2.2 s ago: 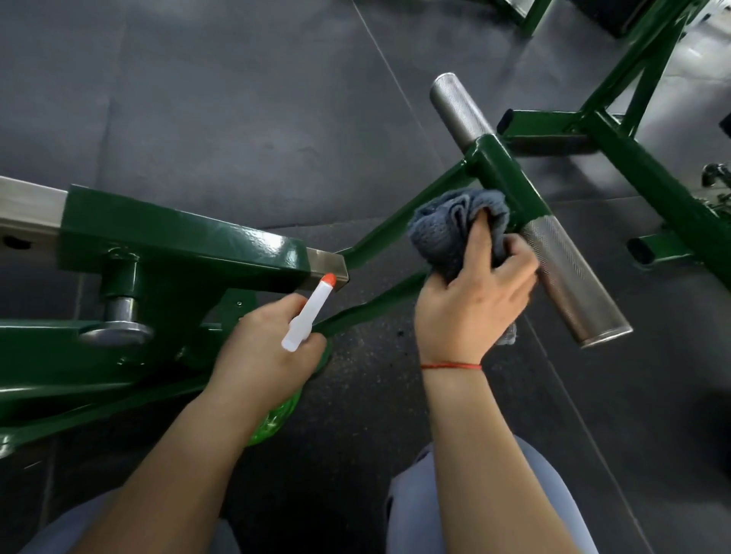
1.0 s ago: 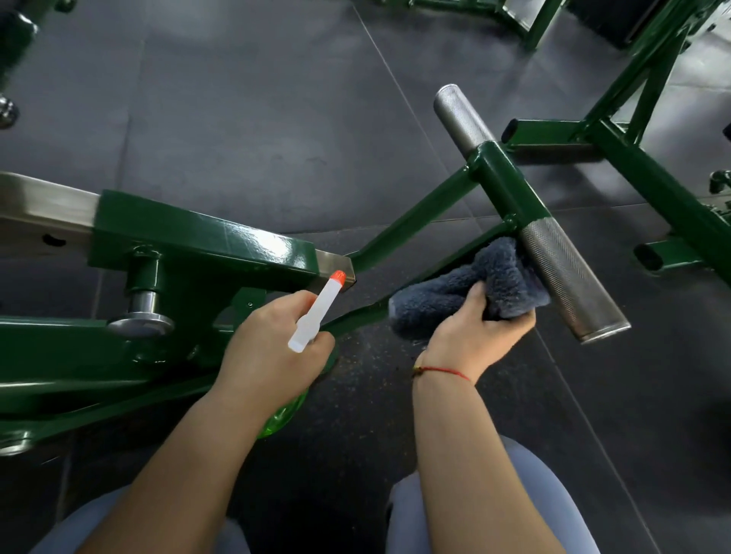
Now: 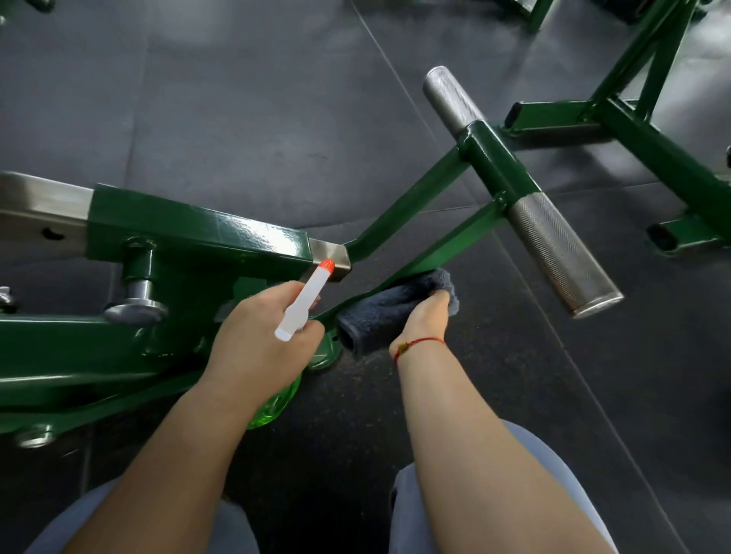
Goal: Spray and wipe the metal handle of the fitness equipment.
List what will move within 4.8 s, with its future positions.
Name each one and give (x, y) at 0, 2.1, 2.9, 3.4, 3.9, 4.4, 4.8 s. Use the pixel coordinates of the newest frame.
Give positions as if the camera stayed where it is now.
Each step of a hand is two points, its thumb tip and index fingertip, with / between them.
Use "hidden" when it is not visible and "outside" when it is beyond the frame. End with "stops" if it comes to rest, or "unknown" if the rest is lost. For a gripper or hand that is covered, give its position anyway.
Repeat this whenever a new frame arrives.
green spray bottle with white and orange nozzle: (278, 383) (215, 478) (154, 486) (98, 517) (112, 499) (132, 487) (109, 501)
blue-gray cleaning cloth: (396, 310) (324, 330) (337, 318) (266, 334) (239, 368) (286, 336) (237, 353)
left hand: (306, 320)/(316, 312) (241, 389)/(250, 376) (184, 400)/(193, 384) (126, 419)/(127, 419) (151, 414)/(125, 429) (160, 403)/(147, 410) (140, 419)/(132, 428)
right hand: (440, 283)/(427, 297) (332, 326)/(372, 326) (339, 323)/(353, 302) (270, 319)/(292, 294) (234, 363)/(230, 323) (283, 343)/(327, 328) (214, 379)/(265, 351)

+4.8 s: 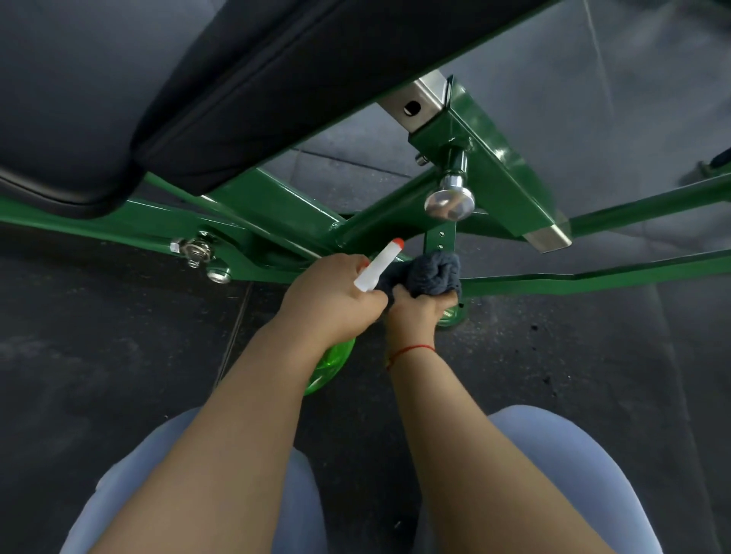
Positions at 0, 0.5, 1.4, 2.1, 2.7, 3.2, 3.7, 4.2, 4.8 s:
green spray bottle with white and orange nozzle: (335, 345) (303, 352) (236, 374) (262, 355) (278, 349) (280, 354) (317, 336) (308, 333) (275, 343)
blue-gray cleaning cloth: (420, 276) (396, 290) (386, 287) (394, 298) (444, 259) (435, 265) (531, 251) (514, 223) (485, 250)
left hand: (372, 293)/(366, 297) (345, 293)/(343, 294) (286, 300)/(279, 306) (303, 285)/(297, 293) (322, 279)/(305, 289) (324, 290)/(314, 297) (372, 282)/(375, 280) (354, 273)/(352, 273) (322, 279)/(312, 284)
right hand: (397, 290)/(440, 285) (374, 293)/(402, 303) (396, 300)/(407, 304) (416, 278)/(432, 278) (463, 234)/(486, 229) (425, 226)/(453, 228) (551, 207)/(549, 209) (519, 221)/(563, 181) (498, 240)/(548, 257)

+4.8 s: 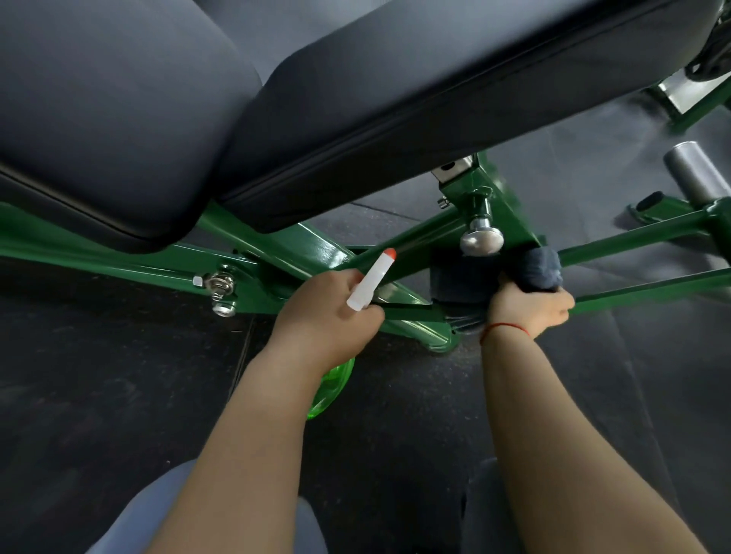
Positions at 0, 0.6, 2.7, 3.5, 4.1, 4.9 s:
green spray bottle with white and orange nozzle: (331, 368) (308, 360) (298, 353) (283, 396) (166, 486) (108, 371)
blue-gray cleaning cloth: (493, 280) (417, 289) (363, 280) (304, 261) (311, 268) (293, 261)
left hand: (371, 307)/(364, 312) (346, 304)/(336, 310) (324, 290)/(320, 293) (298, 309)/(289, 315) (218, 337)/(215, 338) (120, 261)/(114, 254)
right hand: (506, 271)/(546, 285) (430, 282)/(467, 275) (371, 278)/(378, 284) (304, 254)/(313, 215) (317, 254)/(318, 223) (320, 284)/(290, 253)

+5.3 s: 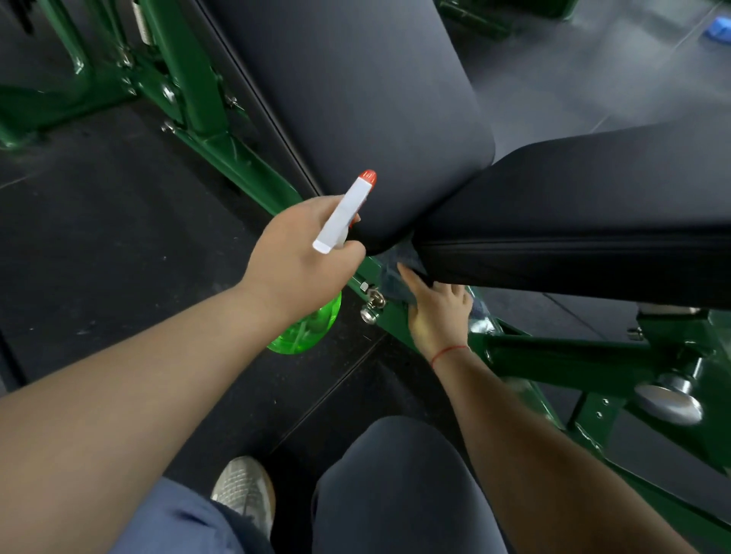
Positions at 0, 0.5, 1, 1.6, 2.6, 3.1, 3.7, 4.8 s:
green spray bottle with white and orange nozzle: (308, 306) (304, 324) (293, 331) (286, 347) (272, 385) (271, 385) (268, 365) (311, 359)
blue-gray cleaning cloth: (401, 278) (433, 314) (457, 339) (459, 326) (421, 331) (456, 358) (416, 339) (495, 368)
left hand: (352, 242)/(353, 231) (355, 263)/(357, 248) (345, 268)/(350, 244) (341, 283)/(346, 258) (321, 309)/(318, 306) (329, 313)/(322, 305) (326, 298)/(306, 302) (367, 290)/(362, 282)
right hand: (417, 311)/(402, 268) (451, 267)/(454, 268) (463, 333)/(488, 311) (464, 307)/(498, 294) (381, 337)/(377, 327) (411, 377)/(409, 363) (371, 354)/(369, 339) (441, 392)/(443, 377)

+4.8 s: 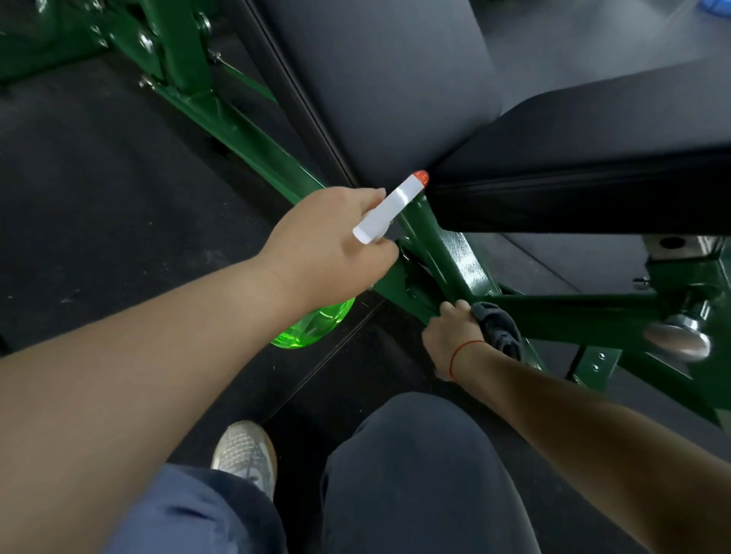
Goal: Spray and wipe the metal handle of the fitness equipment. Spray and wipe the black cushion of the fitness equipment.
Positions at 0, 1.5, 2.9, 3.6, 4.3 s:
green spray bottle with white and orange nozzle: (321, 307) (344, 300) (376, 216) (492, 225) (400, 280)
blue-gray cleaning cloth: (493, 328) (458, 282) outside outside (661, 74)
left hand: (380, 236)/(373, 229) (405, 242)/(392, 238) (540, 127)/(588, 88) (676, 162)/outside (470, 196)/(510, 147)
right hand: (440, 352)/(441, 338) (485, 271)/(503, 252) outside outside (646, 54)/(620, 51)

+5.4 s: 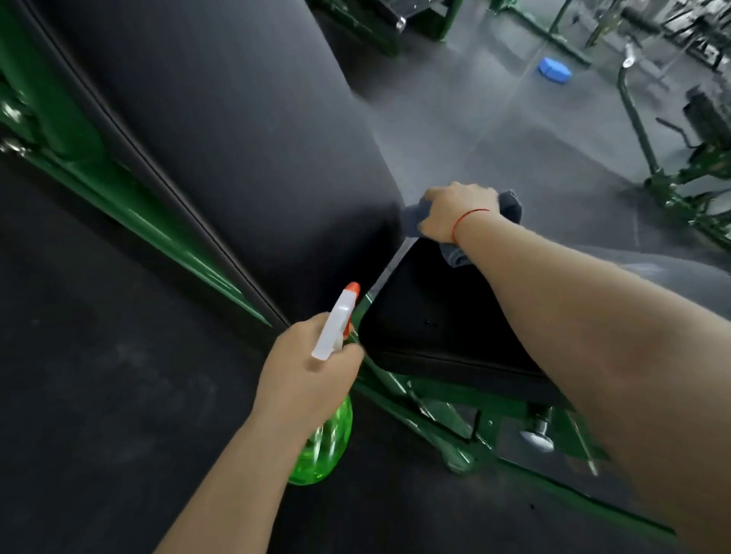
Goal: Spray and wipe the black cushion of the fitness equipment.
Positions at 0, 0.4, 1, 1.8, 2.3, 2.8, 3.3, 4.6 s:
green spray bottle with white and orange nozzle: (321, 420) (304, 470) (345, 382) (512, 319) (585, 246) (565, 288) (555, 321) (562, 380)
blue-gray cleaning cloth: (455, 228) (393, 293) (533, 331) (463, 222) (555, 225) (476, 241) (528, 244) outside
left hand: (344, 349)/(336, 353) (315, 383)/(311, 379) (379, 290)/(389, 279) (506, 248)/(502, 249) (557, 216)/(578, 189) (546, 246)/(558, 233) (559, 266)/(542, 273) (604, 321)/(599, 316)
right hand: (428, 224)/(424, 214) (362, 286)/(348, 281) (518, 345)/(469, 344) (466, 209)/(437, 199) (555, 216)/(518, 204) (480, 220)/(467, 228) (516, 224)/(501, 227) outside

